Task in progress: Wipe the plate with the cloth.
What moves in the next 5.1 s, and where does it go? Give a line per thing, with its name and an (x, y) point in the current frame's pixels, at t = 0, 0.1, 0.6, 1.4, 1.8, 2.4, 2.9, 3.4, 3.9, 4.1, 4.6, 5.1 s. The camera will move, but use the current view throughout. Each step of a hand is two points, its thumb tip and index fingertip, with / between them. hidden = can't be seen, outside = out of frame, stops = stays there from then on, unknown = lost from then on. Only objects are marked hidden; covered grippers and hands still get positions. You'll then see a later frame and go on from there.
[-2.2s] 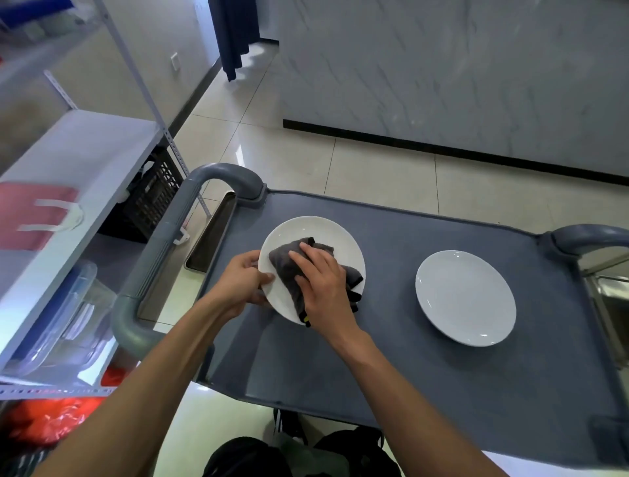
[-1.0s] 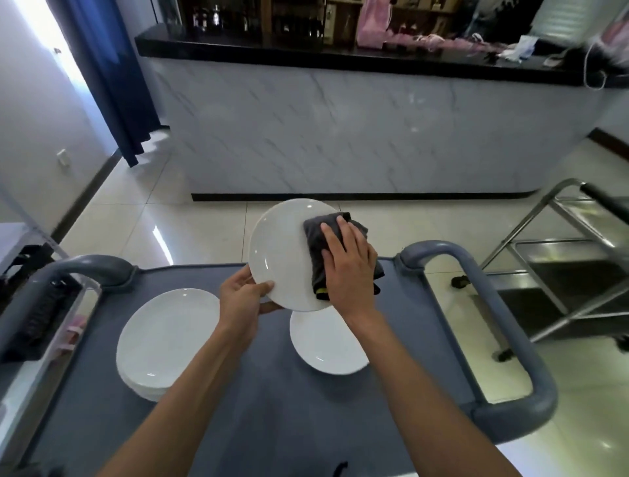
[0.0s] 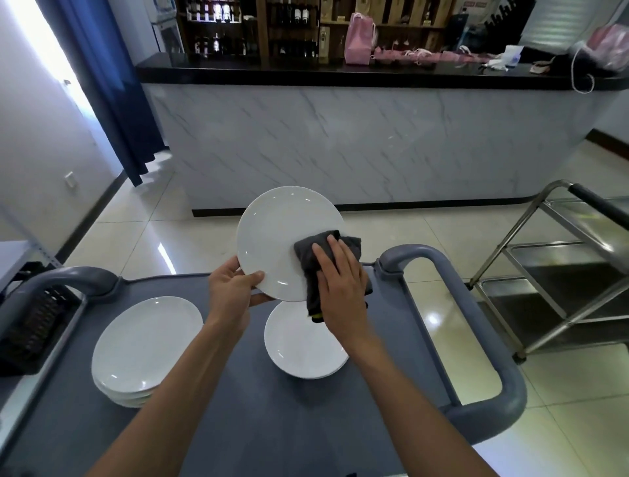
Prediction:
dark gray cloth: (328, 268) (337, 258) (332, 235) (305, 248) (338, 231) (314, 278) (313, 278) (340, 242) (327, 231) (317, 234) (288, 257) (258, 264)
white round plate: (292, 243) (296, 246) (321, 268) (324, 278) (300, 255) (284, 234) (288, 237) (293, 249) (287, 260) (282, 264) (252, 268) (220, 260)
left hand: (261, 277)/(263, 256) (264, 279)/(267, 257) (282, 291)/(288, 267) (283, 299)/(288, 273) (267, 293)/(266, 265) (262, 281)/(260, 259) (261, 278)/(256, 256) (254, 279)/(255, 252) (241, 271)/(256, 247) (235, 271)/(253, 247) (211, 263)/(231, 244) (155, 259)/(177, 280)
right hand: (324, 273)/(319, 245) (332, 259)/(327, 234) (319, 235)/(310, 205) (290, 258)/(278, 228) (332, 225)/(329, 196) (325, 269)/(351, 246) (309, 278)/(331, 249) (334, 237)/(344, 204) (317, 229)/(314, 191) (310, 231)/(302, 195) (304, 248)/(284, 217) (280, 252)/(262, 229)

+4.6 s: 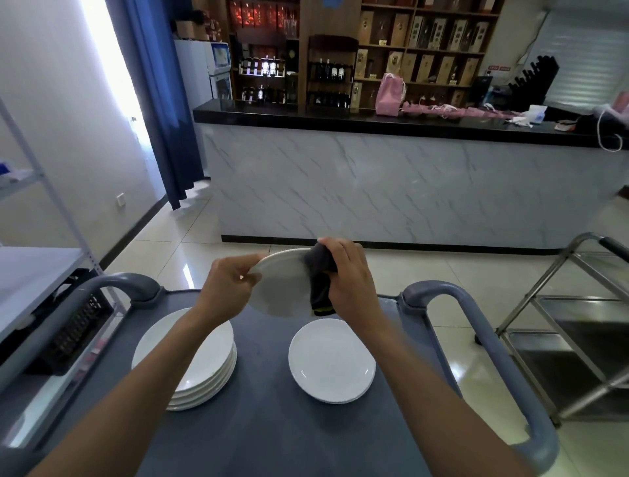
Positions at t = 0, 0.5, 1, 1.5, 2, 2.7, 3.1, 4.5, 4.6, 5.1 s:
dark gray cloth: (324, 275) (299, 278) (271, 299) (248, 313) (245, 267) (237, 271) (243, 260) (284, 266) (284, 265) (301, 255)
white round plate: (292, 282) (265, 272) (244, 281) (226, 265) (244, 287) (238, 291) (226, 285) (273, 238) (275, 238) (291, 255)
left hand: (256, 275)/(276, 259) (208, 268)/(223, 289) (220, 280)/(234, 285) (203, 273)/(207, 257) (225, 283)/(232, 265) (218, 281)/(227, 260) (203, 278)/(214, 256) (239, 247)/(241, 232) (242, 246)/(244, 231) (264, 259)/(268, 242)
right hand: (339, 269)/(324, 239) (319, 269)/(305, 248) (275, 296)/(268, 277) (264, 297)/(259, 272) (254, 256)/(259, 231) (229, 261)/(233, 233) (241, 245)/(247, 222) (271, 257)/(282, 233) (270, 253)/(280, 229) (287, 238)/(289, 216)

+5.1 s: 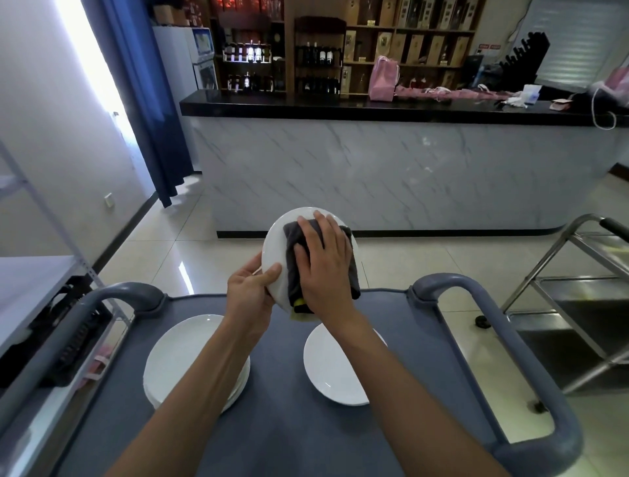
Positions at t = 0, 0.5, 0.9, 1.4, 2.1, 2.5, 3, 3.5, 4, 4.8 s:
dark gray cloth: (318, 262) (337, 247) (355, 277) (346, 316) (394, 323) (411, 339) (398, 351) (393, 363) (373, 357) (232, 350)
white round plate: (308, 262) (319, 273) (304, 263) (307, 272) (359, 306) (351, 335) (344, 358) stops
left hand: (280, 267)/(281, 248) (290, 278)/(290, 256) (273, 278)/(272, 256) (282, 283)/(277, 263) (338, 322)/(348, 305) (336, 351)/(355, 340) (341, 394)/(364, 381) (349, 404)/(365, 394) (347, 405)/(349, 383) (174, 375)/(165, 359)
right hand: (302, 245)/(303, 221) (337, 225)/(341, 210) (364, 252)/(366, 236) (357, 301)/(360, 282) (402, 311)/(406, 291) (406, 328)/(405, 307) (392, 347)/(389, 323) (388, 356)/(384, 335) (370, 349)/(365, 329) (231, 346)/(224, 324)

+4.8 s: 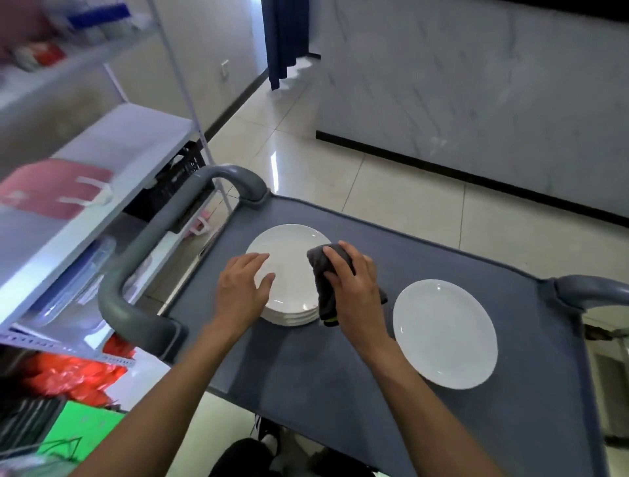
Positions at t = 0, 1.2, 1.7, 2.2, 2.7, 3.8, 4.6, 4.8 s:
dark gray cloth: (332, 279) (295, 254) (293, 254) (286, 260) (327, 224) (479, 260) (543, 252) (552, 242)
white round plate: (290, 268) (293, 270) (293, 268) (294, 271) (334, 257) (457, 217) (468, 219) (475, 218)
left hand: (269, 277)/(264, 258) (254, 266)/(249, 254) (252, 264)/(260, 259) (254, 269)/(268, 258) (292, 258)/(304, 239) (416, 244)/(423, 219) (422, 244)/(433, 222) (428, 246)/(442, 224)
right hand: (332, 274)/(331, 249) (276, 266)/(281, 238) (275, 266)/(278, 236) (274, 263)/(275, 238) (313, 227)/(313, 197) (457, 260)/(477, 227) (545, 257)/(568, 216) (556, 243)/(579, 202)

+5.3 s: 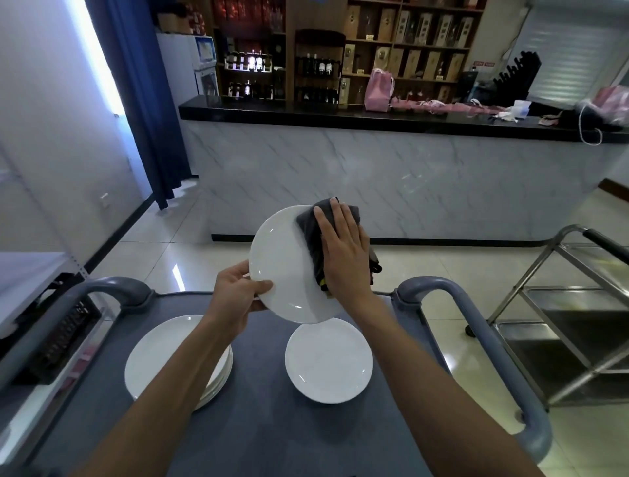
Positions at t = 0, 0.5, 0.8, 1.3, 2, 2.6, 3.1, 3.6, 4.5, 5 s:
dark gray cloth: (333, 242) (300, 254) (321, 236) (321, 251) (285, 273) (289, 256) (284, 254) (291, 252) (319, 293) (318, 319)
white round plate: (304, 264) (317, 280) (312, 273) (279, 252) (260, 240) (249, 259) (247, 261) (266, 270) (285, 290) (286, 302)
left hand: (270, 287)/(271, 264) (282, 289)/(290, 271) (275, 293)/(279, 267) (251, 278)/(248, 257) (233, 270)/(231, 250) (213, 277)/(219, 258) (212, 274)/(217, 252) (234, 269)/(248, 250) (231, 279)/(243, 279) (265, 300)/(273, 307)
right hand: (331, 242)/(322, 208) (278, 272)/(274, 232) (308, 230)/(301, 204) (327, 238)/(332, 215) (289, 266)/(316, 247) (292, 247)/(308, 220) (288, 242)/(299, 213) (294, 246)/(301, 211) (337, 284)/(326, 267) (325, 305)/(319, 296)

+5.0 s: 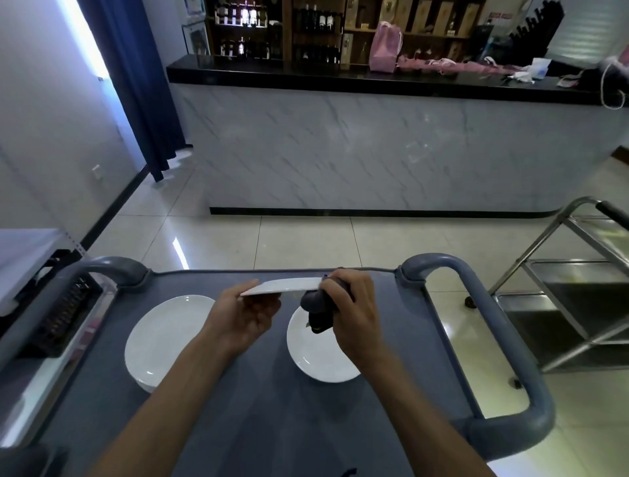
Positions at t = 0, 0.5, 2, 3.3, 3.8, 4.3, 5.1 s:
dark gray cloth: (320, 305) (342, 314) (328, 270) (332, 267) (321, 276) (332, 262) (339, 248)
white round plate: (287, 286) (301, 275) (328, 295) (289, 240) (304, 242) (325, 267) (322, 278)
left hand: (265, 285)/(273, 291) (267, 276)/(277, 272) (311, 298)/(311, 279) (262, 260)/(264, 242) (280, 260)/(284, 246) (304, 278)/(306, 264) (293, 293)/(299, 276)
right hand: (328, 291)/(322, 280) (343, 311)/(338, 282) (317, 255)/(314, 231) (345, 246)/(354, 223) (314, 260)/(319, 233) (323, 234)/(320, 213) (337, 213)/(331, 203)

